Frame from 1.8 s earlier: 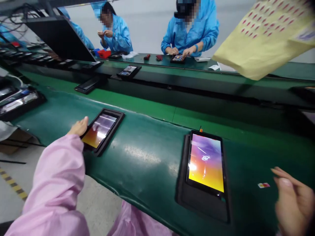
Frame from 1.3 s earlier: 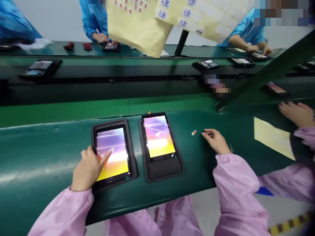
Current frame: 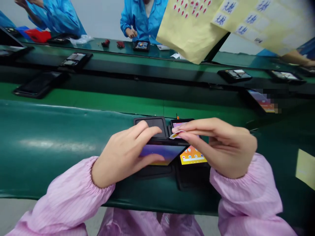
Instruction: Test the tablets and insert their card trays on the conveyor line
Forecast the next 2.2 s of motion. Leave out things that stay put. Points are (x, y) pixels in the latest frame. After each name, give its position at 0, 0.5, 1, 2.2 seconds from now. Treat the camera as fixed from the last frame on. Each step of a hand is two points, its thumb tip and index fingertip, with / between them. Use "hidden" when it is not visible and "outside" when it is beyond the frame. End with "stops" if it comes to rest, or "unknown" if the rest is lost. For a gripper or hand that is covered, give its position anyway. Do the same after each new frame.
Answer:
black tablet: (162, 152) (161, 163) (157, 166) (158, 152)
white SIM card with pink tab: (174, 136) (168, 151) (148, 159) (155, 134)
left hand: (162, 155)/(161, 134) (154, 141)/(158, 140) (139, 148)/(146, 147) (131, 127)/(151, 126)
right hand: (182, 135)/(180, 133) (173, 147)/(173, 150) (156, 155)/(154, 160) (183, 137)/(179, 115)

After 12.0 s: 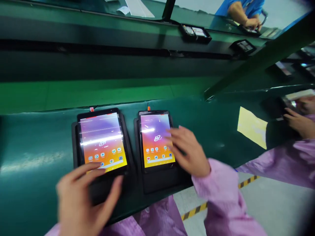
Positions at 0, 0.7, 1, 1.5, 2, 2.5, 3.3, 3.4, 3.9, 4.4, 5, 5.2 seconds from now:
black tablet: (157, 140) (157, 138) (156, 138) (155, 141) (152, 105) (149, 72) (72, 61) stops
black foam tray: (161, 169) (161, 169) (161, 169) (161, 169) (155, 125) (148, 87) (126, 80) stops
black tablet: (102, 144) (102, 144) (102, 144) (102, 144) (102, 144) (112, 142) (102, 153) (100, 153) (101, 156) (98, 156) (96, 154) (94, 154)
white SIM card with pink tab: (92, 109) (92, 109) (92, 109) (92, 109) (92, 109) (92, 109) (68, 122) (67, 122) (59, 127) (36, 141) (11, 172) outside
small card with orange tab: (149, 108) (149, 108) (149, 108) (183, 110) (196, 122) stops
left hand: (125, 176)/(114, 164) (148, 168)/(143, 152) (148, 168)/(142, 151) (160, 196)/(155, 167) (154, 150)/(149, 128) (63, 109)/(85, 114) (31, 131)/(73, 121) (30, 134)/(72, 122) (26, 141)/(71, 131) (3, 168)/(49, 141) outside/(16, 164) outside/(9, 166)
right hand: (166, 143)/(161, 134) (146, 107)/(150, 110) (147, 107)/(149, 110) (180, 104)/(183, 107) (166, 147)/(167, 137) (156, 96)/(161, 97) (70, 193)/(68, 158) (67, 191)/(68, 158) (90, 209)/(92, 179) (96, 208)/(93, 179) outside/(64, 189) (62, 220)/(85, 167)

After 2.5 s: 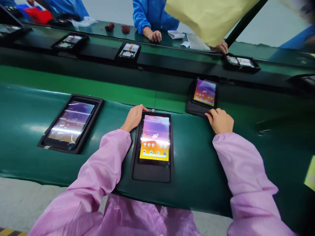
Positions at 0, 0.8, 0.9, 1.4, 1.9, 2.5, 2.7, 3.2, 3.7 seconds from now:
black foam tray: (202, 104) (269, 117) stops
black tablet: (155, 138) (152, 143) (151, 142) (151, 145) (152, 143) (151, 141) (150, 141) (149, 141) (155, 133)
white SIM card with pink tab: (153, 111) (144, 113) (144, 113) (140, 115) (134, 119) (123, 131) (123, 130) (122, 130) (148, 109)
left hand: (142, 104)/(147, 111) (131, 113)/(148, 114) (131, 114)/(146, 114) (128, 117)/(145, 120) (122, 127)/(139, 121) (115, 143)/(125, 128) (114, 145)/(125, 127) (114, 144)/(126, 130) (118, 111)/(141, 118)
right hand: (206, 113)/(208, 114) (146, 157)/(152, 135) (140, 156)/(145, 135) (145, 178)/(149, 157) (157, 176)/(158, 156) (128, 184)/(143, 153) (146, 170)/(157, 145) (134, 182)/(149, 156) (181, 120)/(173, 108)

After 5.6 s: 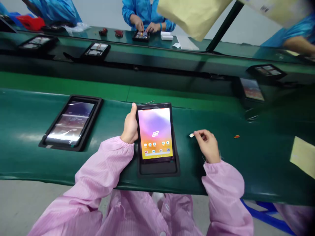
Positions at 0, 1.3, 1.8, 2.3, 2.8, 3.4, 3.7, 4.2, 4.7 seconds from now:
black tablet: (155, 132) (153, 128) (150, 131) (130, 130) (158, 81) (239, 91) stops
black foam tray: (158, 157) (158, 157) (156, 156) (139, 138) (159, 85) (239, 96) stops
black tablet: (71, 122) (71, 122) (71, 122) (71, 122) (78, 124) (167, 136) (167, 139) (168, 141) (184, 144)
black foam tray: (72, 123) (72, 123) (72, 123) (72, 123) (78, 126) (168, 138) (170, 140) (175, 141) (180, 133)
left hand: (135, 102)/(146, 109) (136, 108)/(149, 112) (148, 132)/(138, 114) (146, 121)/(133, 101) (62, 118)/(65, 117) (152, 136)/(149, 130) (165, 118)/(160, 114) (163, 112)/(159, 118) (175, 109)/(170, 119)

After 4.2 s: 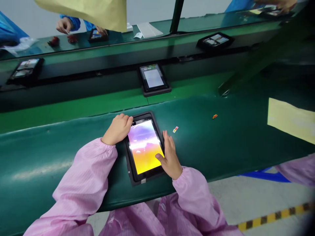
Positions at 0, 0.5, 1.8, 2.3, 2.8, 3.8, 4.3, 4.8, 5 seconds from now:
black tablet: (145, 146) (148, 154) (176, 196) (167, 204) (145, 198) (124, 208) (125, 208) (139, 150) (141, 143)
black foam tray: (145, 149) (140, 143) stops
small card with orange tab: (215, 117) (216, 116) (178, 173) (176, 168) (161, 170) (126, 188) (132, 180) (127, 121) (126, 112)
left hand: (132, 118)/(133, 123) (125, 119)/(127, 130) (146, 219)/(162, 220) (151, 203)/(135, 235) (137, 197)/(142, 199) (101, 208)/(107, 212) (105, 202)/(112, 203) unknown
right hand: (152, 157)/(167, 131) (215, 117)/(217, 115) (189, 177)/(196, 181) (185, 170)/(190, 174) (169, 172)/(164, 174) (124, 203)/(130, 203) (131, 188)/(137, 193) (169, 146)/(161, 127) (158, 175)/(145, 160)

